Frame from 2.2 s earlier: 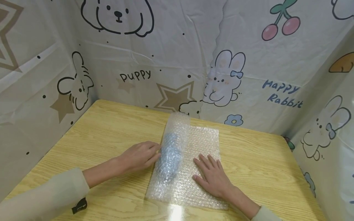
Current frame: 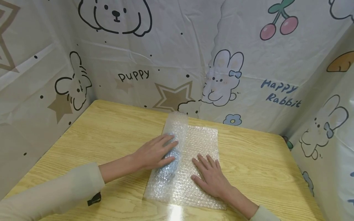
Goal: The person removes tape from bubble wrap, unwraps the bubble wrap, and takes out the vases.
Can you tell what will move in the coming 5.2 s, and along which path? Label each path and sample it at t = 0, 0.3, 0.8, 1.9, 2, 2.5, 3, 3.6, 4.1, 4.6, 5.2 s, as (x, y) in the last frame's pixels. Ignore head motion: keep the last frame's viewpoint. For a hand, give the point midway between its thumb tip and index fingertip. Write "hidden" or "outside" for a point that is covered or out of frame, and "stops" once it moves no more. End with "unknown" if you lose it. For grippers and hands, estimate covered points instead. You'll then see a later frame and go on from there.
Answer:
clear bubble wrap sheet: (184, 164) (184, 164) (184, 164) (184, 164) (184, 164) (184, 164) (183, 163) (182, 163) (181, 162) (179, 162) (177, 161)
left hand: (173, 149) (175, 149) (178, 150) (178, 150) (178, 149) (178, 149) (176, 146) (171, 143) (166, 138) (157, 134) (149, 131)

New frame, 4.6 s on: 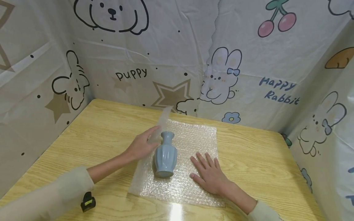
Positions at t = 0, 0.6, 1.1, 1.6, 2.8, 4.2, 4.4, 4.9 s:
clear bubble wrap sheet: (178, 161) (175, 160) (174, 159) (172, 159) (170, 159) stops
left hand: (156, 132) (147, 130) (139, 129) (134, 130) (131, 126) (153, 136) (156, 137) (159, 140)

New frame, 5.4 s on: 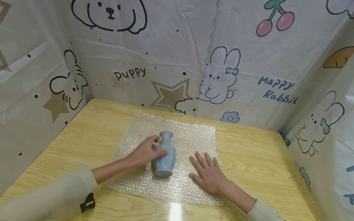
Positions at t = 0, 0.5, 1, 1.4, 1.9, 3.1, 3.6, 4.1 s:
left hand: (160, 142) (163, 145) (166, 147) (166, 150) (165, 152) (166, 157) (165, 157) (165, 146)

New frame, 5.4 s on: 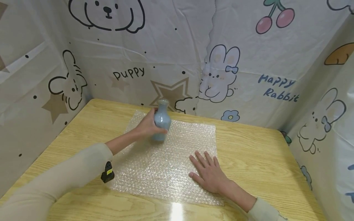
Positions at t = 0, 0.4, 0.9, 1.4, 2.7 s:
light blue ceramic vase: (161, 122) (162, 115) (161, 108) (161, 103) hidden
left hand: (161, 119) (160, 112) (160, 107) (159, 102) unknown

